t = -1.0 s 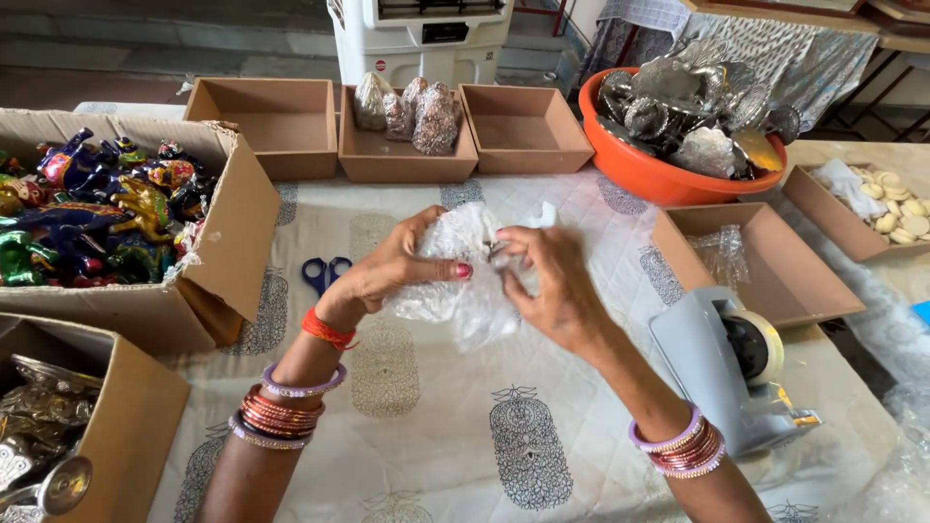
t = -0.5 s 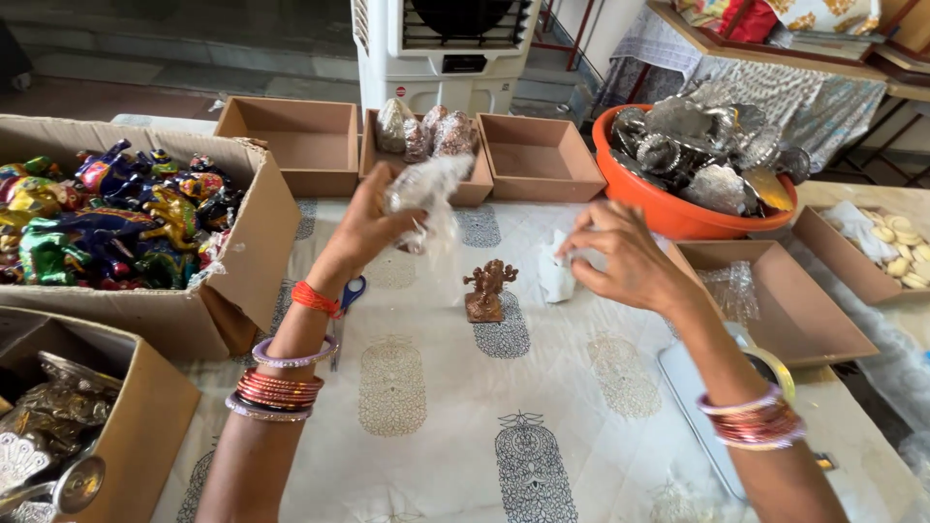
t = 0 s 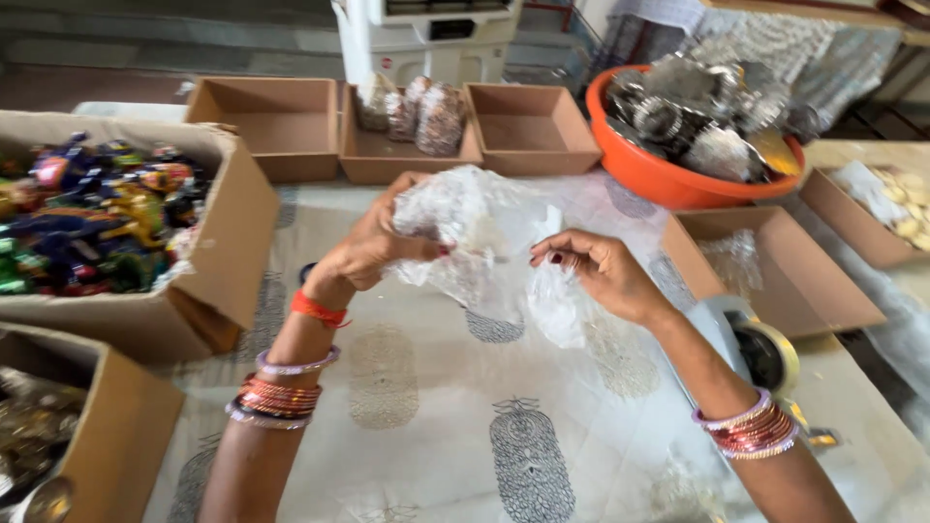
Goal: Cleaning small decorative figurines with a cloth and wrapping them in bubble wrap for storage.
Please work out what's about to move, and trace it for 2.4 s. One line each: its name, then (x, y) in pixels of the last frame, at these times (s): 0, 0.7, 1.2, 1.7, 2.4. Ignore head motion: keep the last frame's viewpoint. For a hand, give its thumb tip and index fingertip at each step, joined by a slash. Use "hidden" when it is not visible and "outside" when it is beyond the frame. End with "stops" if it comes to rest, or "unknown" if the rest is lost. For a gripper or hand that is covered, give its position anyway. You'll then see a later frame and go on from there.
clear bubble wrap sheet: (458, 232) (483, 272) (519, 295) (543, 234) (528, 248)
left hand: (442, 256)/(444, 188) (484, 251)/(493, 216) (519, 295)/(526, 220) (532, 301)/(517, 195) (459, 187)/(462, 188)
right hand: (566, 264)/(536, 254) (785, 516)/(800, 513) outside (531, 349)/(535, 283) (537, 346)/(530, 340)

